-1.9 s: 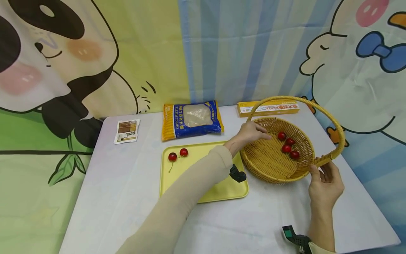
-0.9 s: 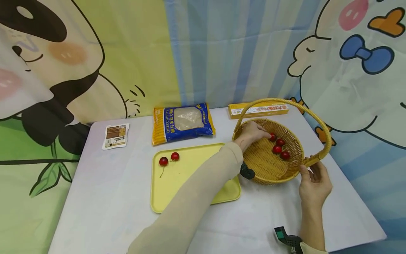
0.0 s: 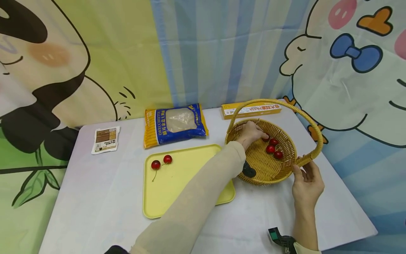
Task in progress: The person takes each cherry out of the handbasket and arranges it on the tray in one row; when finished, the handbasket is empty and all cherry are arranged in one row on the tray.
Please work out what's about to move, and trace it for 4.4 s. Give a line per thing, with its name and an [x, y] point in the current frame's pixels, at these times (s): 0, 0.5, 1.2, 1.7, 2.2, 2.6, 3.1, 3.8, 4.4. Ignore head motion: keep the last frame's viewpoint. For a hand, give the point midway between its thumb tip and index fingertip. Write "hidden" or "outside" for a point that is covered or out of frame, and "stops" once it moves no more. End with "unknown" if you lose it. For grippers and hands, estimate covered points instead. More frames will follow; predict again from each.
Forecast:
red cherry: [266, 138] [266, 138] [266, 135] [266, 135] [266, 136] [269, 136] [264, 138] [223, 141] [191, 151]
left hand: [266, 136] [267, 137] [267, 138] [267, 139] [268, 140] [271, 138] [267, 141] [223, 143] [192, 153]

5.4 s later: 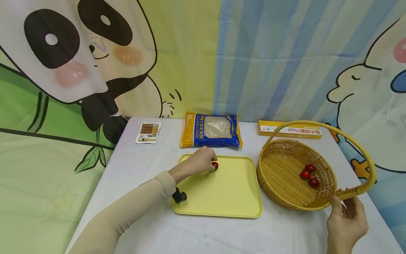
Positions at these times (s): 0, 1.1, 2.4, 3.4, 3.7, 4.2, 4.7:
left hand: [212, 169] [274, 160] [308, 167] [312, 173] [312, 173] [313, 173] [312, 168]

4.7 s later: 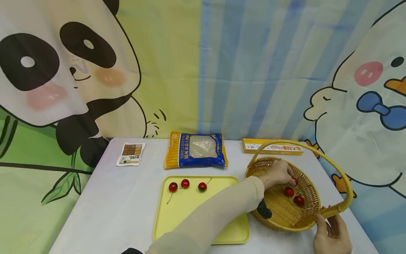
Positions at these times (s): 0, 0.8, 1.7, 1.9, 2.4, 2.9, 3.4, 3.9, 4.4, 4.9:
red cherry: [295, 182] [284, 179] [255, 176] [243, 175] [225, 180] [218, 182] [216, 184] [215, 182] hidden hidden
left hand: [296, 183] [286, 180] [256, 176] [244, 175] [226, 180] [219, 183] [216, 186] [217, 181] [228, 177] [261, 177]

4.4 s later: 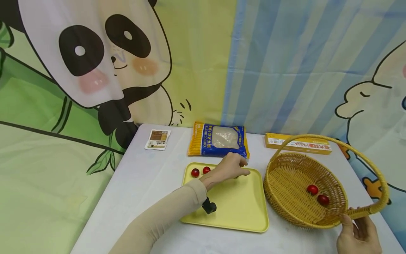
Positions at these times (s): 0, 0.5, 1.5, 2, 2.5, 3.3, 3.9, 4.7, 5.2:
red cherry: [312, 190] [312, 190] [312, 190] [312, 190] [312, 190] [312, 189] [313, 189] [314, 178] [304, 175]
left hand: [249, 170] [283, 172] [312, 176] [316, 181] [316, 185] [312, 185] [313, 188] [317, 178] [305, 175]
right hand: [360, 216] [358, 213] [354, 212] stops

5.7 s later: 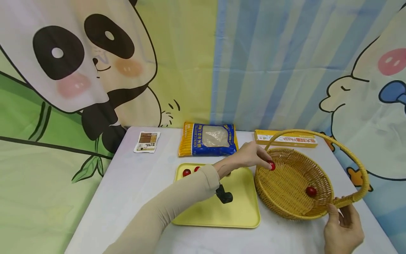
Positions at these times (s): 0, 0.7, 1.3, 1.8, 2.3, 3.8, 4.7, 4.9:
red cherry: [271, 166] [239, 169] [235, 170] stops
left hand: [272, 166] [239, 169] [236, 170] [239, 166] [261, 166] [315, 173] [319, 188] [319, 190]

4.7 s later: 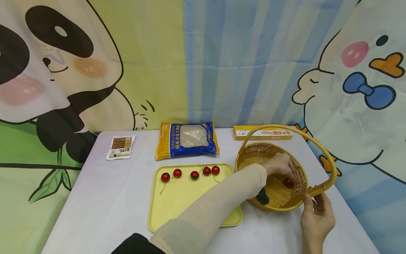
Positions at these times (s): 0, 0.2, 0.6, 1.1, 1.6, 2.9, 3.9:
red cherry: [289, 183] [289, 183] [288, 183] [284, 176] [279, 168] [233, 163] [225, 173]
left hand: [296, 179] [296, 181] [293, 186] [293, 181] [280, 169] [234, 163] [226, 174]

